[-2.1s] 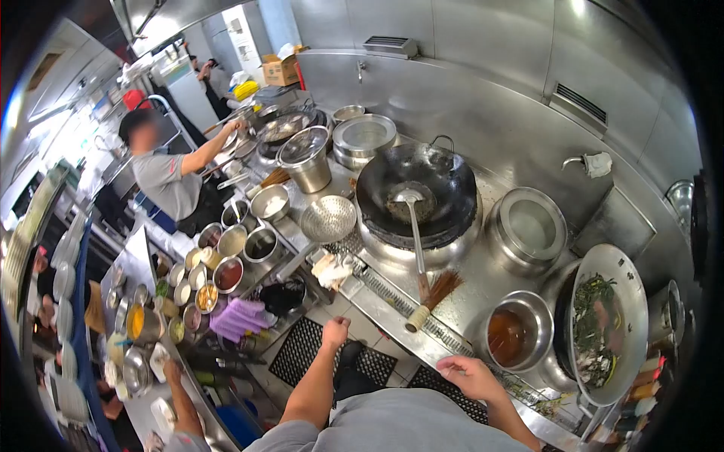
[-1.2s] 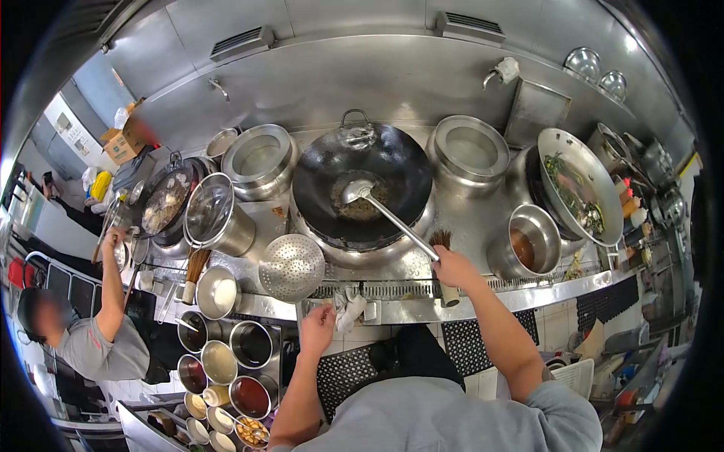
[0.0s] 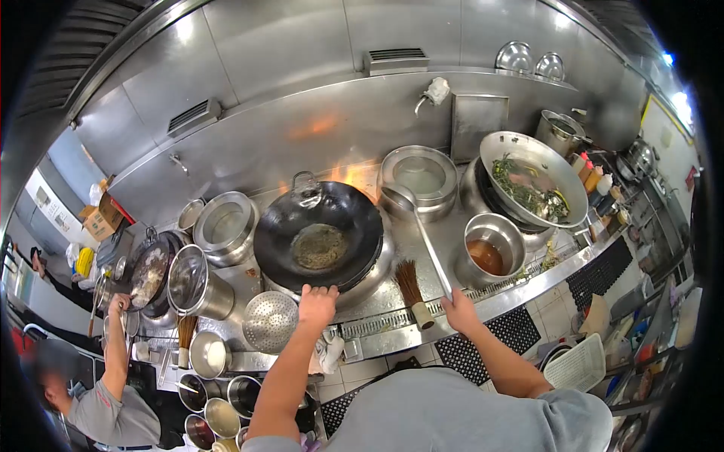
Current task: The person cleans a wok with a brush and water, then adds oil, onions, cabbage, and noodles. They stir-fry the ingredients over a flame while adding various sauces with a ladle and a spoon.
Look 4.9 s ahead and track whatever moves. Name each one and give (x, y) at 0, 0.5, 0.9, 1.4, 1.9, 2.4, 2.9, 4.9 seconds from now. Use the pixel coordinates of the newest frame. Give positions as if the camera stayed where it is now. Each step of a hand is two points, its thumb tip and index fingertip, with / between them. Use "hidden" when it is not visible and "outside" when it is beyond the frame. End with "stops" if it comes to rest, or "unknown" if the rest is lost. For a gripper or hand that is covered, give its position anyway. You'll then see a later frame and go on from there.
long-handled steel ladle: (425, 237) (468, 243) (503, 242) (503, 238) (501, 229) stops
bamboo wok brush: (412, 293) (412, 293) (412, 293) (412, 293) (411, 295) (336, 248) (328, 265) hidden
left hand: (336, 294)/(333, 291) (337, 330)/(331, 318) (342, 359)/(338, 355) (335, 375)/(332, 372) (308, 391)/(303, 386) (286, 403)/(284, 401) (289, 429)/(289, 428) unknown
right hand: (442, 299)/(449, 297) (483, 307)/(491, 300) (516, 289)/(523, 283) (516, 284)/(524, 264) (413, 304)/(413, 302) (377, 254)/(364, 238) (357, 262)/(349, 254) unknown

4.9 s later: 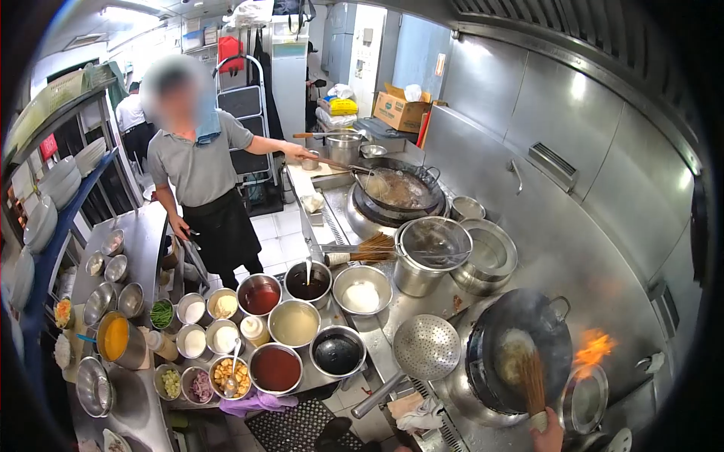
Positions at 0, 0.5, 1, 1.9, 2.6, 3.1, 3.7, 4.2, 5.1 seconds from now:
bamboo wok brush: hidden hidden hidden (530, 356) (529, 384) (530, 374) (521, 352) (534, 381) (538, 386)

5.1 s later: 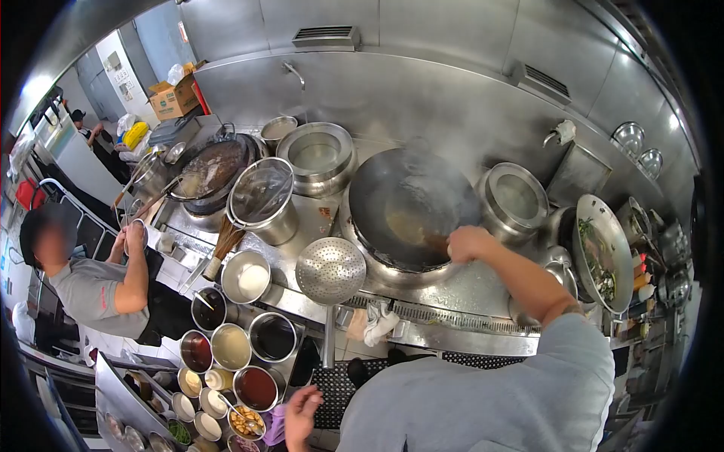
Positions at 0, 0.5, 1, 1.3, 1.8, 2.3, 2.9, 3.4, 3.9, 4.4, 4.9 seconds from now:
black wok: (414, 208) (414, 208) (414, 208) (416, 209) (415, 208) (414, 206) (417, 208) (425, 203) (457, 198) (453, 197) (413, 209)
bamboo wok brush: (438, 243) (433, 249) (430, 246) (441, 232) (430, 232) (434, 233) (452, 192) (438, 164) (466, 168) (462, 168) (496, 290)
left hand: (318, 396)/(318, 387) (404, 358)/(400, 356) (405, 299)/(415, 299) (391, 258)/(398, 257) (392, 260)/(403, 263) (388, 256)/(393, 258) (389, 256)/(398, 264) (403, 254)/(404, 264) (446, 251)/(440, 262) (438, 245)/(433, 256) (387, 254)/(389, 255)
right hand: (457, 248)/(450, 241) (455, 251)/(451, 245) (458, 253)/(453, 248) (466, 245)/(463, 243) (455, 248)/(455, 244) (457, 256)/(451, 234) (470, 225)/(473, 202) (454, 195)/(461, 173) (479, 204)/(484, 187) (472, 201)/(478, 186) (498, 315)/(508, 302)

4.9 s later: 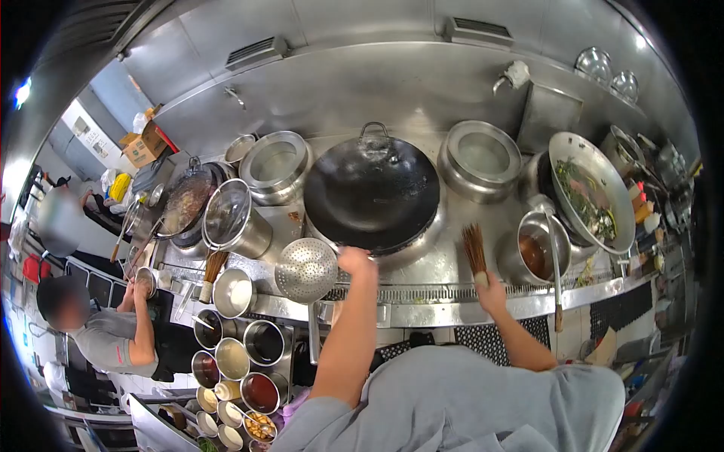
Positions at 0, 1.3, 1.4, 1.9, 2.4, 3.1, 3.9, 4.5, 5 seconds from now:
long-handled steel ladle: (554, 254) (565, 226) (556, 212) (513, 168) (500, 174) (463, 195) (496, 152) (503, 175) (486, 201)
bamboo wok brush: (476, 255) (484, 268) stops
left hand: (348, 243)/(351, 244) (427, 319)/(432, 319) (428, 318)/(432, 318) (394, 352)/(390, 351) (331, 411)/(334, 411) (329, 404)/(327, 407) (337, 417)/(334, 416) (327, 411)/(326, 415) (329, 405)/(329, 407)
right hand: (478, 282)/(488, 266) (567, 274)/(568, 272) (565, 266)/(567, 267) (524, 201)/(526, 206) (500, 174)/(502, 178) (474, 195)/(471, 203) (507, 191)/(513, 190) (510, 179)/(507, 183) (512, 208)/(505, 215)

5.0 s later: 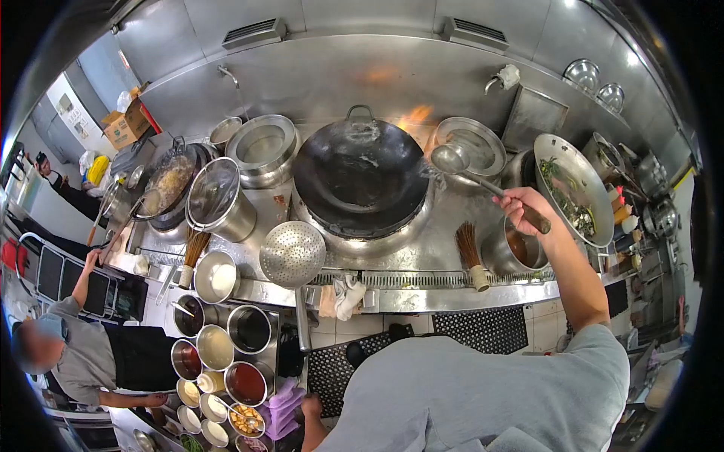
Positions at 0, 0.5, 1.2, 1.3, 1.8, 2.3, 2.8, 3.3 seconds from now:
long-handled steel ladle: (484, 184) (458, 208) (511, 176) (521, 200) (536, 232) hidden hidden hidden
left hand: (315, 396)/(315, 398) (314, 404)/(313, 405) (335, 410)/(334, 413) (341, 411)/(339, 414) (338, 369)/(338, 370) (358, 388)/(357, 389) (358, 392)/(358, 395) (343, 397)/(342, 396)
right hand: (507, 193)/(501, 198) (479, 234)/(484, 244) (524, 219)/(526, 210) (532, 241)/(535, 226) (538, 274)/(544, 255) (487, 252)/(486, 238) (487, 226)/(487, 215) (421, 203)/(420, 193)

